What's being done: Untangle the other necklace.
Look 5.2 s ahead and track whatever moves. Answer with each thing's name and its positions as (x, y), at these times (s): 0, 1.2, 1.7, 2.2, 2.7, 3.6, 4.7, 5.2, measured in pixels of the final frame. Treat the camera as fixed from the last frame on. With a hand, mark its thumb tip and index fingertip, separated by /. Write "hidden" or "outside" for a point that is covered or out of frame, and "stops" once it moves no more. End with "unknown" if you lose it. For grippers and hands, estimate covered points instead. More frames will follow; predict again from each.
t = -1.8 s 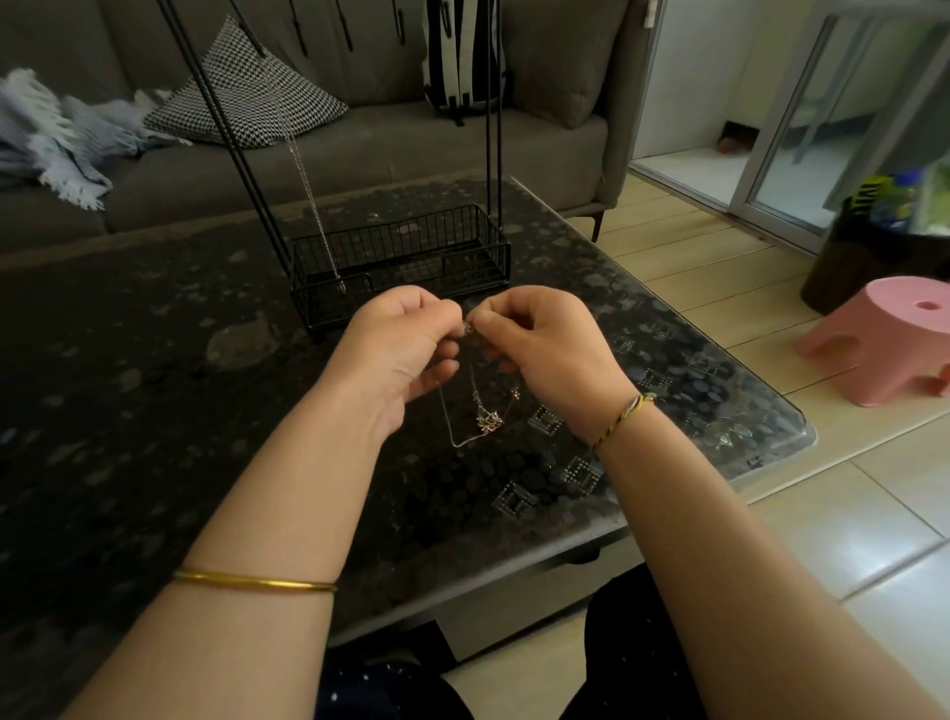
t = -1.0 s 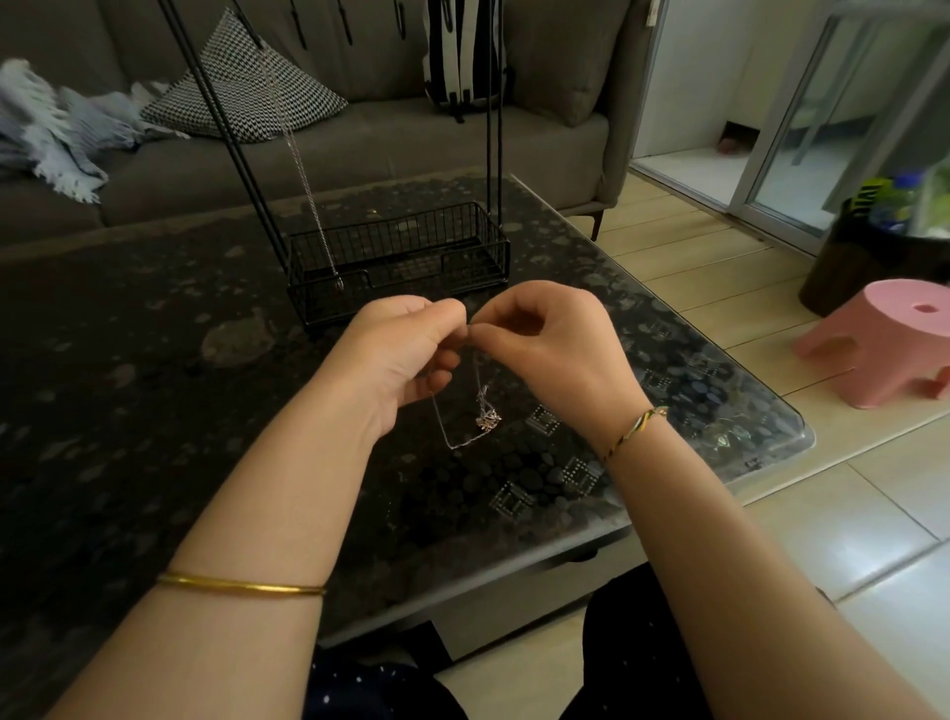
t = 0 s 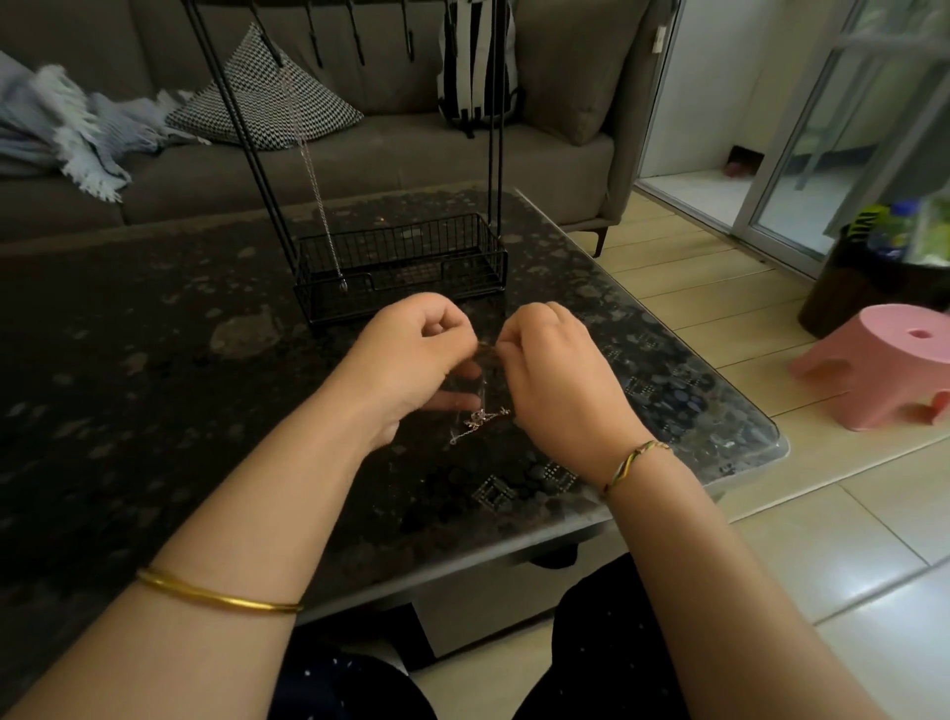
tangled thin chain necklaces: (481, 404) (482, 408) (485, 398) (469, 401) (467, 407) (474, 410) (461, 402) (467, 409)
left hand: (471, 342)/(478, 343) (478, 351)/(486, 347) (462, 348)/(466, 347) (456, 341)/(462, 341) (458, 338)/(462, 339) (460, 342)/(468, 336) (444, 325)/(458, 302) (457, 333)/(469, 315)
right hand: (500, 341)/(498, 343) (515, 334)/(503, 345) (549, 328)/(541, 326) (531, 339)/(521, 333) (476, 336)/(470, 345) (480, 342)/(467, 345) (492, 347)/(466, 331) (468, 337)/(464, 344)

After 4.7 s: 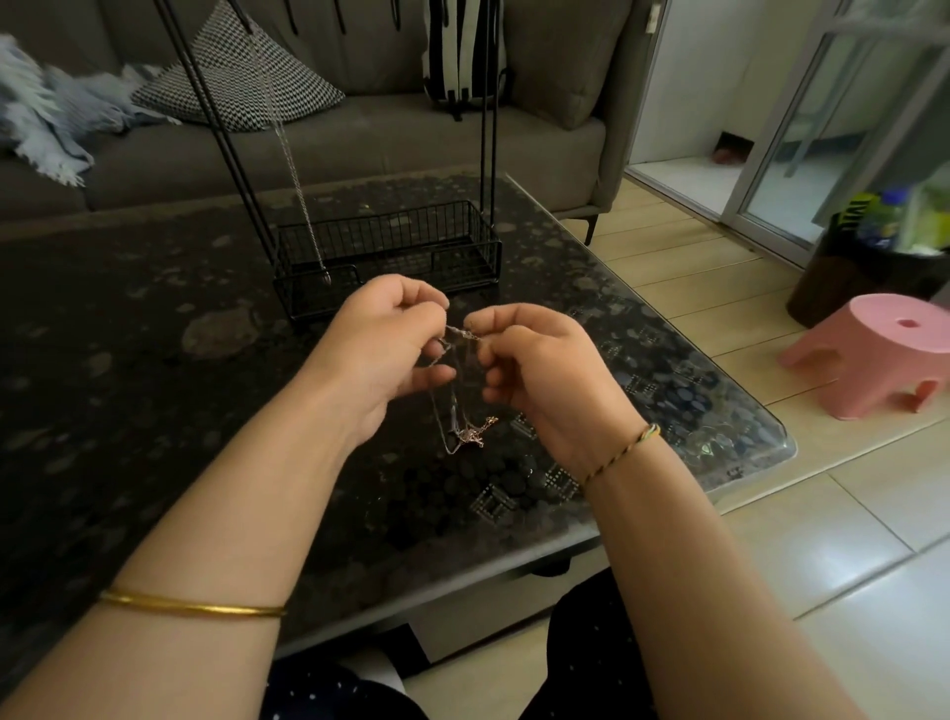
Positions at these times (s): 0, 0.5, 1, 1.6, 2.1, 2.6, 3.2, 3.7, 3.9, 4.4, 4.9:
tangled thin chain necklaces: (457, 407) (464, 415) (469, 419) (470, 420) (463, 431) (460, 420) (460, 404) (462, 363) (465, 371) (477, 406) (464, 436)
left hand: (437, 323)/(453, 298) (451, 332)/(465, 313) (455, 348)/(469, 348) (452, 342)/(469, 332) (494, 336)/(489, 345) (442, 322)/(448, 322) (401, 296)/(415, 297) (370, 301)/(387, 301) (384, 312)/(398, 316) (398, 333)/(416, 337) (401, 362)/(415, 361)
right hand: (489, 347)/(461, 331) (464, 336)/(460, 344) (475, 334)/(479, 327) (494, 334)/(480, 324) (498, 318)/(492, 308) (488, 337)/(474, 319) (497, 361)/(489, 364) (540, 344)/(523, 344) (554, 334)/(530, 348) (556, 338)/(534, 360) (506, 372)/(493, 437)

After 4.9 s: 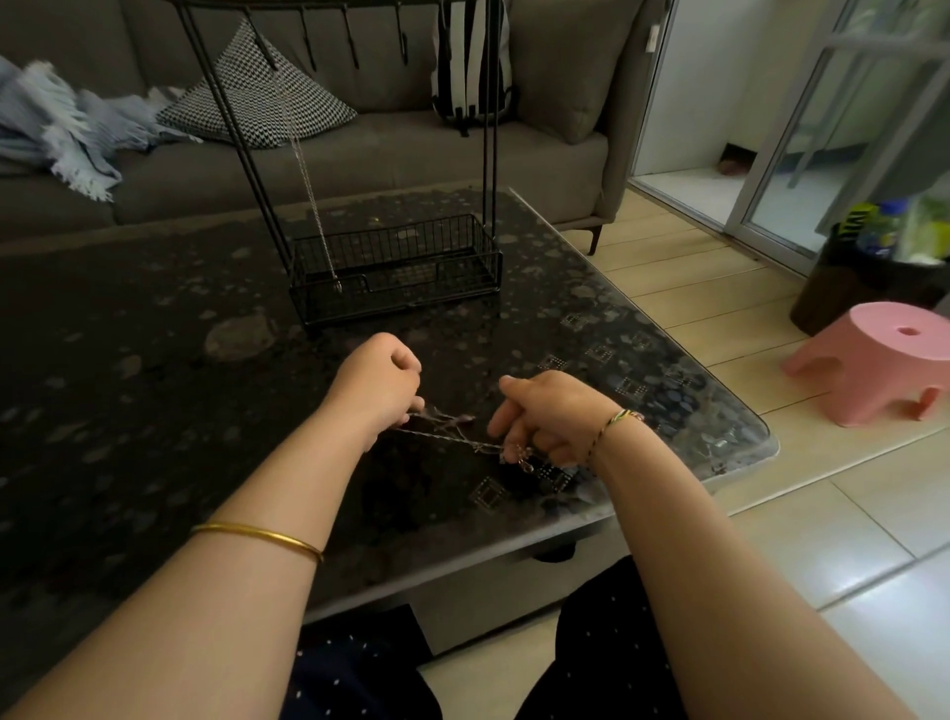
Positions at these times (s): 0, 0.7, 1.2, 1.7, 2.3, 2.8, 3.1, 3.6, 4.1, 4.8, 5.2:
tangled thin chain necklaces: (463, 434) (487, 400) (488, 402) (486, 402) (480, 400) (486, 408) (490, 409) (489, 411) (481, 411) stops
left hand: (406, 365)/(418, 364) (494, 424)/(494, 405) (468, 391)/(488, 386) (456, 360)/(475, 366) (458, 341)/(476, 358) (463, 354)/(472, 359) (463, 364)/(466, 360) (458, 358)/(457, 347) (476, 368)/(474, 347) (467, 356)/(462, 332) (465, 351)/(463, 325)
right hand: (503, 374)/(490, 434) (524, 342)/(479, 366) (513, 363)/(498, 364) (519, 378)/(511, 369) (482, 357)/(480, 363) (489, 359)/(476, 361) (483, 363)/(477, 359) (484, 351)/(476, 358) (477, 358)/(482, 351) (488, 341)/(488, 350) (486, 339)/(489, 346)

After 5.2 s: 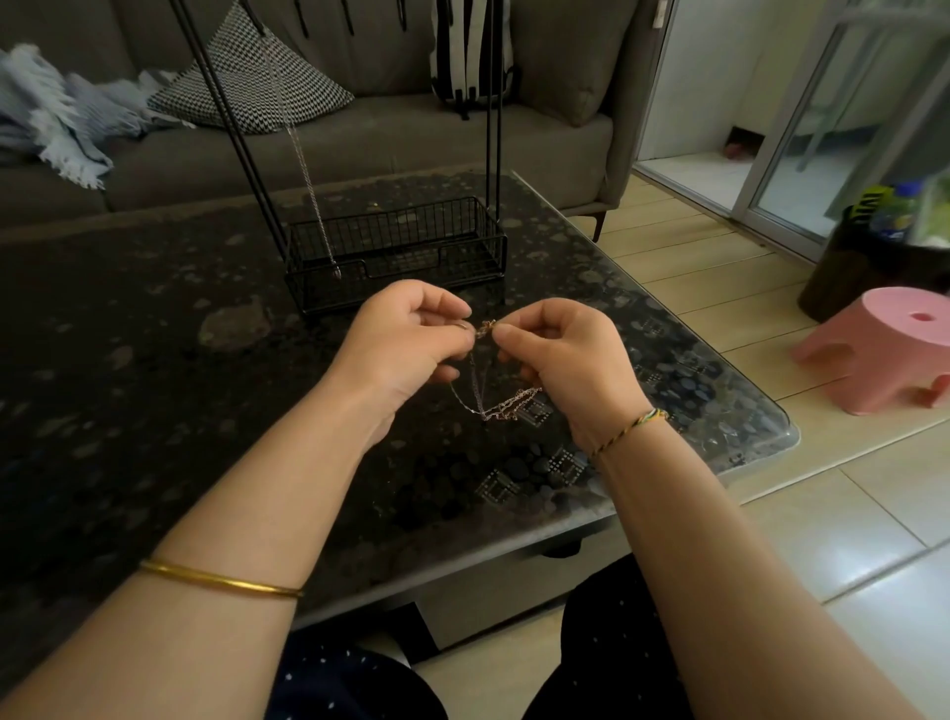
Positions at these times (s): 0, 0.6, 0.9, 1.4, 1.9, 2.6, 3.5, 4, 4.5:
tangled thin chain necklaces: (487, 393) (490, 392) (489, 387) (449, 400) (434, 384) (471, 359) (473, 378) (464, 375) (472, 431)
left hand: (471, 337)/(469, 310) (448, 352)/(470, 335) (433, 344)/(450, 336) (423, 312)/(433, 310) (418, 312)/(428, 329) (423, 329)/(435, 345) (412, 327)/(430, 336) (362, 289)/(441, 348) (377, 384)/(392, 385)
right hand: (494, 325)/(496, 331) (523, 307)/(520, 318) (550, 295)/(541, 301) (558, 285)/(546, 290) (520, 313)/(514, 314) (526, 305)/(524, 322) (522, 341)/(520, 357) (524, 351)/(518, 365) (549, 384)/(539, 390)

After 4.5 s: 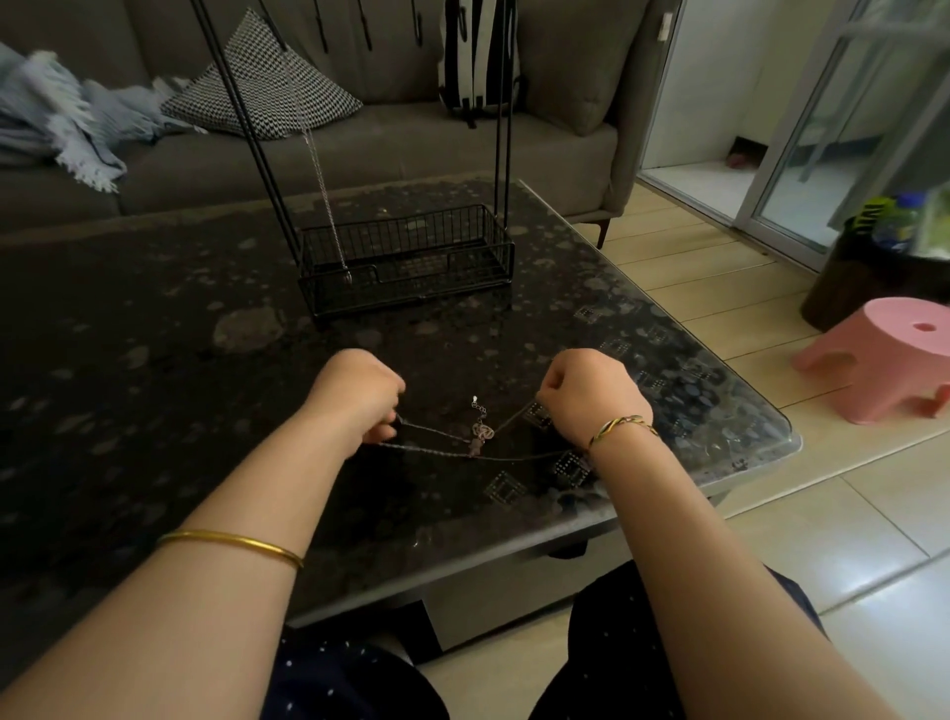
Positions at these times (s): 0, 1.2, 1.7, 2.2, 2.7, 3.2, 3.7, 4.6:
tangled thin chain necklaces: (479, 434) (453, 373) (456, 375) (458, 377) (486, 369) (475, 362) (498, 382) (487, 363)
left hand: (387, 386)/(402, 387) (455, 347)/(455, 348) (441, 348)/(460, 335) (443, 369)/(479, 335) (469, 357)/(510, 312) (467, 357)/(497, 318) (471, 364)/(485, 352) (432, 319)/(436, 327)
right hand: (555, 389)/(546, 395) (536, 343)/(529, 356) (529, 353)/(527, 370) (534, 371)/(541, 388) (515, 342)/(498, 341) (491, 339)/(493, 351) (516, 328)/(507, 335) (526, 348)/(520, 354)

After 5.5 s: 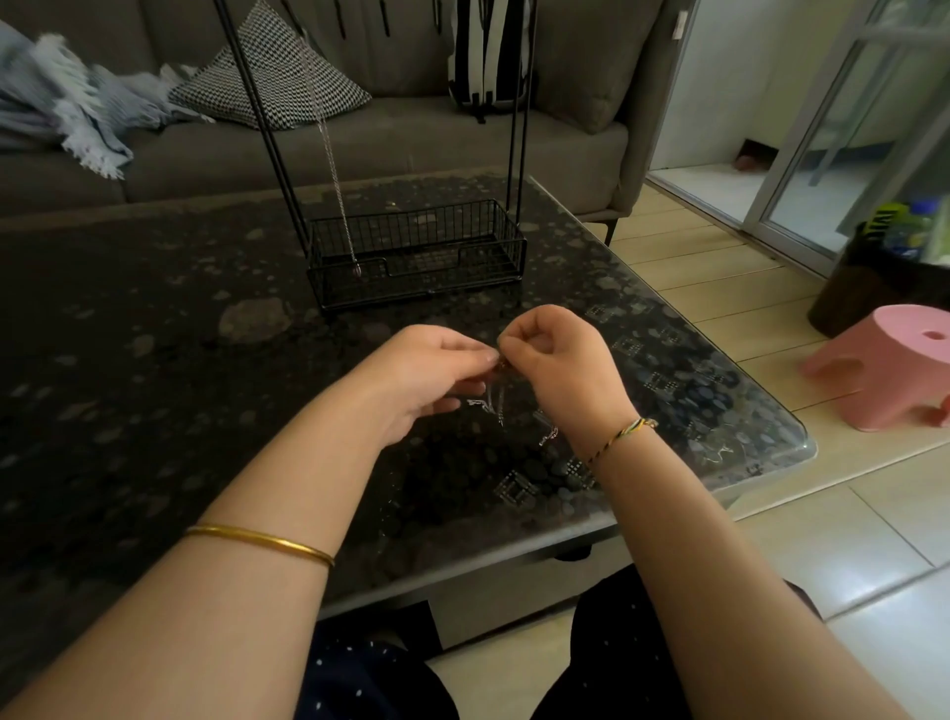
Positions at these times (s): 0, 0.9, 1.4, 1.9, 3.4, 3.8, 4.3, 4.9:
tangled thin chain necklaces: (496, 389) (484, 367) (487, 368) (498, 364) (490, 349) (483, 346) (478, 352) (491, 330)
left hand: (498, 356)/(503, 355) (459, 341)/(482, 332) (439, 335)/(471, 319) (438, 364)/(449, 363) (482, 337)/(485, 353) (482, 336)/(479, 345) (475, 335)/(474, 340) (480, 332)/(489, 323)
right hand: (504, 338)/(500, 342) (499, 333)/(497, 338) (515, 324)/(510, 331) (539, 323)/(531, 328) (528, 344)/(496, 344) (476, 347)/(486, 343) (475, 360)/(481, 335) (490, 331)/(496, 336)

